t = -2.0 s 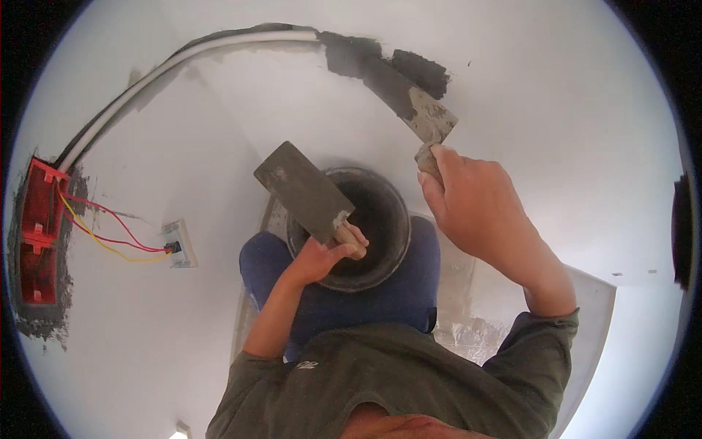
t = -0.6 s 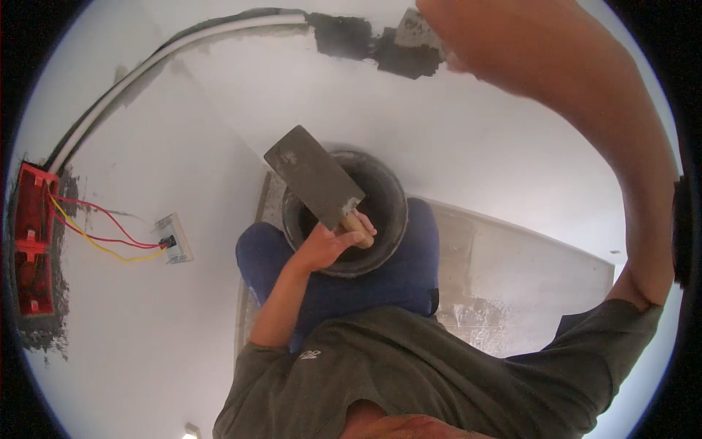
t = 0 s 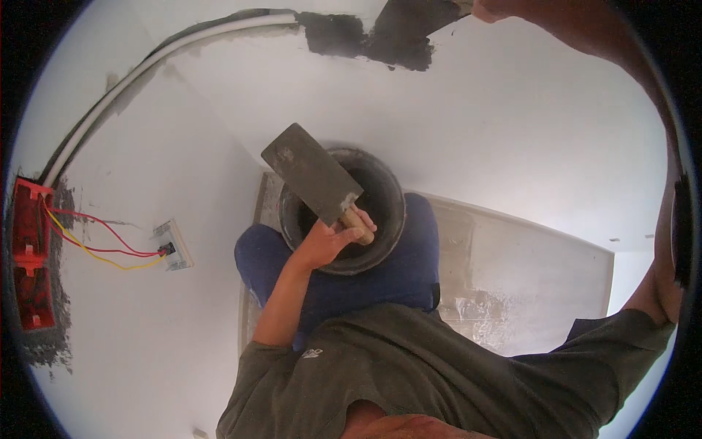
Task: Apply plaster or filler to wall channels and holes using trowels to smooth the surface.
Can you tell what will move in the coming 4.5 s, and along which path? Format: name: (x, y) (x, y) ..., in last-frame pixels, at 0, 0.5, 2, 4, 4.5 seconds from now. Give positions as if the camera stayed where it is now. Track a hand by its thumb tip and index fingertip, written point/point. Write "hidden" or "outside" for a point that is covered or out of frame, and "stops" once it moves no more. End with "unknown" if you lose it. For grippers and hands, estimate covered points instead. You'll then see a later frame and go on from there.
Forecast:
wooden-handled trowel with gray rounded blade: (317, 182) (308, 183) (295, 194) (314, 191) (315, 190)
wooden-handled trowel with beige-stained rectangular blade: (428, 13) (456, 102) (446, 114) (454, 57) (463, 36)
left hand: (362, 232)/(358, 210) (352, 231)/(349, 210) (338, 240)/(335, 220) (354, 241)/(352, 224) (355, 241)/(352, 223)
right hand: (545, 136)/(560, 108) (460, 162)/(440, 161) (465, 170)/(473, 148) (496, 106)/(497, 84) (514, 93)/(517, 70)

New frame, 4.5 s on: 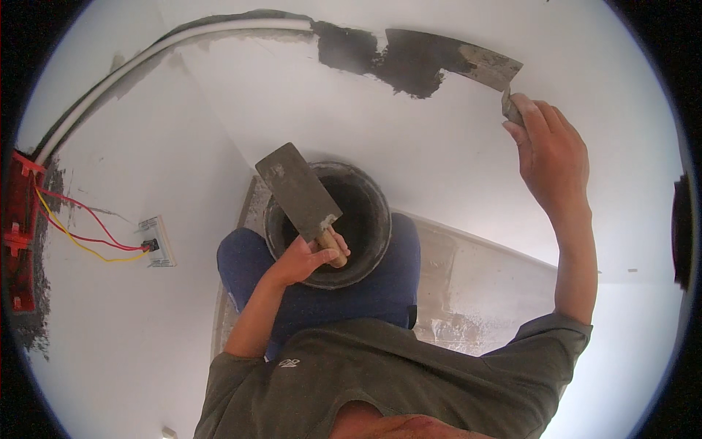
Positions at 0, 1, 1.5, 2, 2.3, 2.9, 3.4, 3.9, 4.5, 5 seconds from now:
wooden-handled trowel with gray rounded blade: (303, 199) (301, 199) (304, 197) (303, 199) (297, 201) (263, 213) (264, 212) (264, 211) (257, 215) (264, 213)
wooden-handled trowel with beige-stained rectangular blade: (469, 61) (484, 91) (479, 97) (496, 109) (415, 126) (371, 118) (397, 119) (371, 149) (368, 123) (422, 128)
left hand: (338, 253)/(336, 235) (334, 252)/(335, 235) (337, 251)/(338, 233) (336, 253)/(335, 232) (333, 256)/(333, 236) (306, 261)/(300, 241) (306, 262)/(301, 241) (307, 261)/(300, 241) (302, 261)/(295, 241) (306, 261)/(303, 241)
right hand: (512, 122)/(517, 100) (496, 160)/(510, 142) (497, 161)/(509, 143) (504, 175)/(509, 164) (390, 182)/(383, 177) (345, 163)/(338, 157) (374, 170)/(360, 163) (361, 200)/(350, 193) (352, 174)/(351, 168) (406, 182)/(407, 173)

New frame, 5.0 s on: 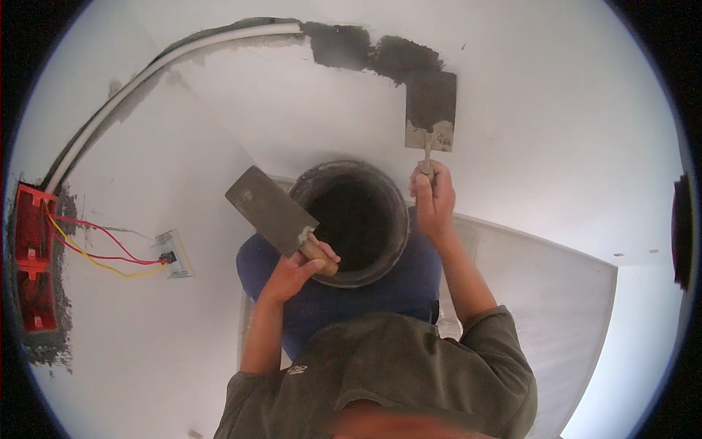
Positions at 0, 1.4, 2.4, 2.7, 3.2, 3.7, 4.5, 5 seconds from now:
wooden-handled trowel with gray rounded blade: (279, 217) (283, 216) (293, 208) (304, 208) stops
wooden-handled trowel with beige-stained rectangular blade: (430, 119) (405, 106) (478, 94) (473, 77) (497, 77) (481, 69) (480, 69) (493, 70)
left hand: (324, 262)/(320, 242) (327, 264)/(322, 242) (334, 260)/(332, 237) (346, 261)/(345, 236) stops
right hand: (419, 175)/(419, 166) (396, 164)/(394, 156) (508, 150)/(516, 130) (512, 124)/(517, 105) (529, 139)/(540, 126) (510, 128)/(522, 112) (501, 135)/(516, 120) (517, 139)/(529, 125)

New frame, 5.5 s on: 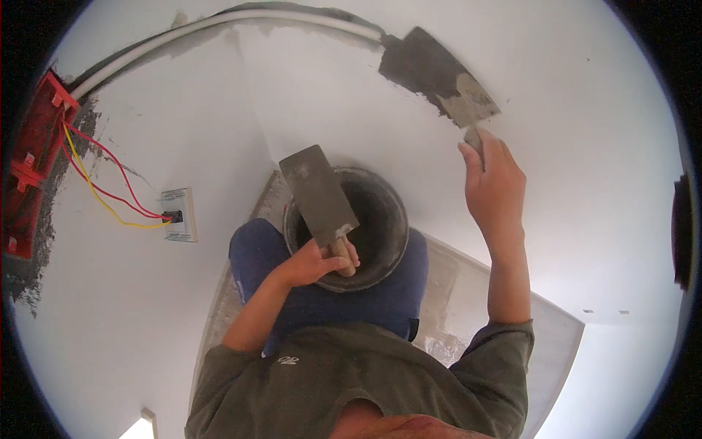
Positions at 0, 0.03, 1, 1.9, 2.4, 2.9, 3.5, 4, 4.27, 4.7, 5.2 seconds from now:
wooden-handled trowel with gray rounded blade: (321, 203) (320, 203) (310, 201) (314, 201) (309, 203) (307, 203) (315, 203) stops
wooden-handled trowel with beige-stained rectangular blade: (453, 88) (459, 88) (507, 121) (487, 106) (461, 117) (448, 125) (487, 80) (473, 79) (485, 76) (464, 64) (451, 77)
left hand: (348, 265)/(350, 243) (347, 264)/(348, 243) (337, 260)/(337, 239) (340, 261)/(343, 245) (336, 261)/(338, 244) (335, 263)/(335, 247) (338, 261)/(340, 246) stops
right hand: (464, 146)/(476, 132) (468, 149)/(482, 136) (515, 183)/(523, 178) (495, 165)/(508, 154) (457, 176)/(468, 165) (439, 180)/(449, 171) (514, 140)/(527, 125) (501, 133)/(510, 118) (509, 139)/(519, 122) (501, 117)/(511, 101) (480, 126)/(489, 107)

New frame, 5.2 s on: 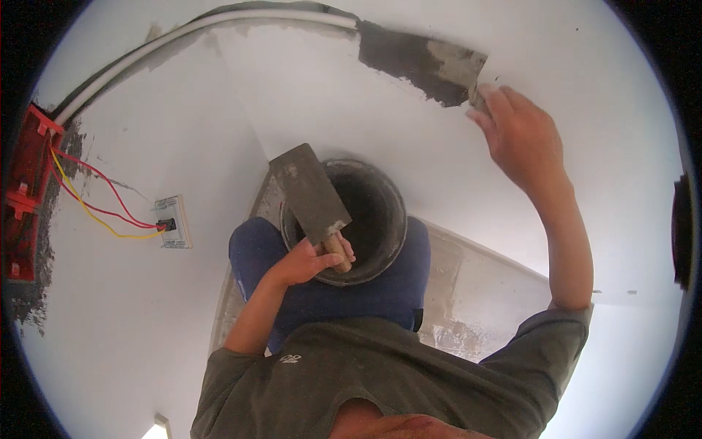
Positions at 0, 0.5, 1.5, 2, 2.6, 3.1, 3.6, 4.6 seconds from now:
wooden-handled trowel with gray rounded blade: (313, 201) (311, 201) (288, 208) (271, 227) (288, 227) (282, 206) (265, 216) (329, 185)
wooden-handled trowel with beige-stained rectangular blade: (443, 61) (469, 57) (366, 202) (331, 211) (332, 222) (332, 224) (343, 211) (384, 219)
left hand: (342, 258)/(342, 241) (339, 258)/(340, 242) (289, 253)/(281, 251) (282, 274)/(273, 270) (291, 278)/(279, 262) (287, 251)/(290, 249) (272, 251)/(276, 260) (334, 231)/(329, 241)
right hand: (477, 112)/(486, 91) (505, 114)/(514, 95) (380, 216)/(380, 214) (337, 213)/(339, 212) (339, 230)/(341, 222) (353, 222)/(360, 214) (374, 225)/(378, 220) (383, 261)/(391, 248)

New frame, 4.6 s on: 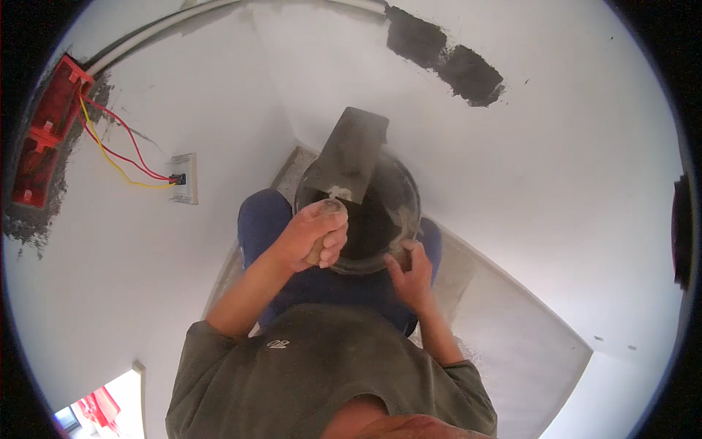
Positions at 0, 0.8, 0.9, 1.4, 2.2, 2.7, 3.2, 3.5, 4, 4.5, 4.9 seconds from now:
wooden-handled trowel with gray rounded blade: (347, 165) (334, 178) (330, 168) (303, 115) (319, 145) (238, 116) (185, 60) (193, 49) (191, 44) stops
wooden-handled trowel with beige-stained rectangular blade: (399, 214) (379, 203) (392, 204) (395, 190) (411, 152) (380, 73) (259, 21) (204, 5) outside hidden hidden
left hand: (343, 212)/(336, 221) (330, 229)/(325, 230) (329, 219)/(323, 221) (338, 163)/(337, 170) (301, 169)/(294, 155) (291, 141)/(299, 133) (249, 44)/(233, 47) (239, 40)/(222, 44) (231, 36)/(210, 42) (230, 36)/(206, 41) (231, 37)/(204, 41)
right hand: (390, 256)/(401, 245) (404, 228)/(392, 234) (412, 237)/(401, 240) (419, 237)/(426, 220) (432, 203)/(445, 183) (409, 146)/(424, 119) (329, 69)/(324, 39) (286, 22)/outside unknown

